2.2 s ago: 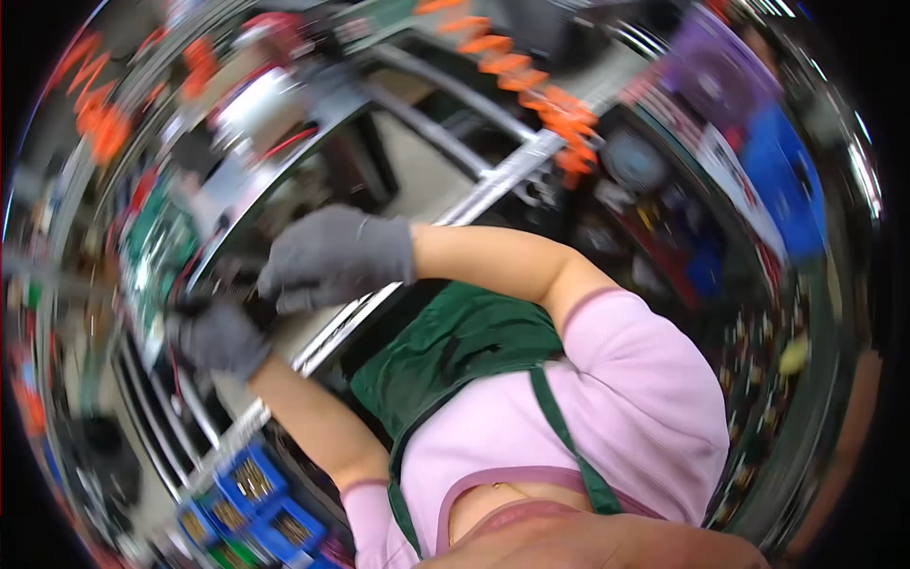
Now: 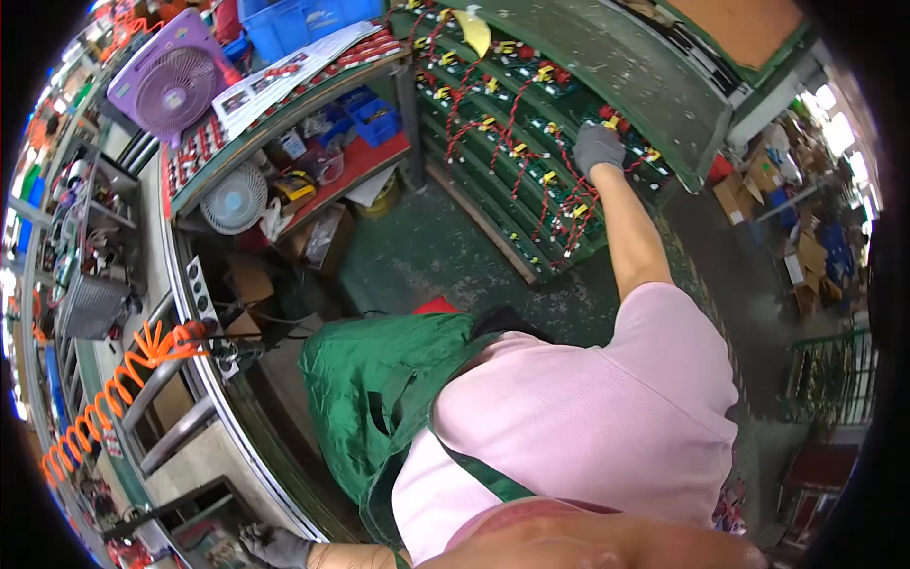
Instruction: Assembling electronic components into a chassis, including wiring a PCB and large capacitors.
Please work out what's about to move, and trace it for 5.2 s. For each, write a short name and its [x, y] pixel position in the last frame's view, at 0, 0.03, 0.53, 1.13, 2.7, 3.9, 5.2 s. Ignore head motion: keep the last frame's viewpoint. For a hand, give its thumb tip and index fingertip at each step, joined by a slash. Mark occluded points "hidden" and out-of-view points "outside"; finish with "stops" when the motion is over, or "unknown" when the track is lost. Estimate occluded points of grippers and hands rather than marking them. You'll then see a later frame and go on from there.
small green circuit board with red capacitors and twisted wire: [614, 131] [614, 131] [614, 131] [614, 131] [614, 131] [337, 304] [265, 513]
green hinged rack tray with orange underside: [633, 64] [633, 64] [633, 64] [622, 63] [705, 44] [705, 44] hidden
left hand: [245, 527]/[240, 522] [244, 525]/[243, 523] [207, 474]/[201, 466] [205, 400]/[198, 383] [216, 426]/[212, 415] [345, 466]/[279, 382] [265, 547]/[256, 558]
right hand: [585, 139]/[589, 137] [587, 138]/[590, 136] [584, 150]/[587, 146] [714, 167]/[703, 167] [629, 56]/[626, 55] [344, 379]/[337, 399] [215, 525]/[220, 520]

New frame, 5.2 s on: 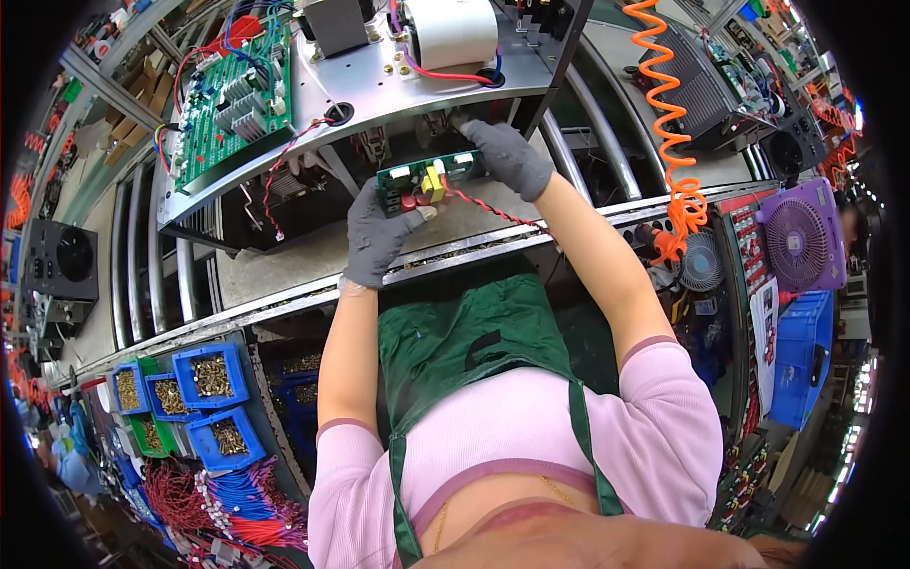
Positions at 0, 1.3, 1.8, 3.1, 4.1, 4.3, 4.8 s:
small green circuit board with red capacitors and twisted wire: [427, 181] [430, 161] [429, 167] [419, 173] [403, 150] [400, 154] [408, 147]
left hand: [432, 212]/[408, 179] [383, 191]/[393, 178] [362, 167]/[386, 170] [341, 155]/[383, 160] [408, 194]/[385, 186] [418, 199]/[406, 199] [423, 169]/[419, 165]
right hand: [461, 135]/[459, 139] [461, 124]/[440, 130] [448, 142]/[435, 142] [448, 139]/[446, 121] [436, 120]/[435, 111] [436, 117]/[437, 103] [436, 134]/[460, 160]

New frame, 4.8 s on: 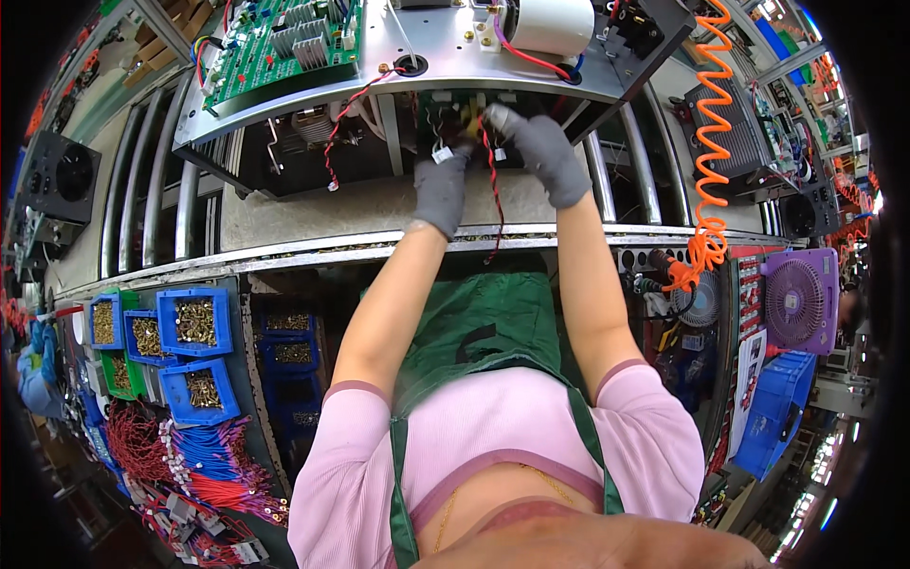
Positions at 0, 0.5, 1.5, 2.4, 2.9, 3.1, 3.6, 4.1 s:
small green circuit board with red capacitors and twisted wire: [458, 119] [454, 121] [457, 123] [465, 122] [458, 122] [462, 125] [454, 139] [454, 139]
left hand: [459, 146]/[455, 141] [449, 159]/[450, 158] [458, 184]/[443, 167] [436, 152]/[435, 149] [460, 155]/[449, 145] [456, 147]/[444, 144] [451, 184]/[434, 169] [123, 360]/[120, 358]
right hand: [490, 113]/[504, 145] [500, 120]/[505, 108] [516, 117]/[501, 93] [525, 121]/[513, 96] [517, 114]/[532, 121] [525, 107]/[540, 109] [515, 120]/[526, 96] [548, 125]/[553, 108]

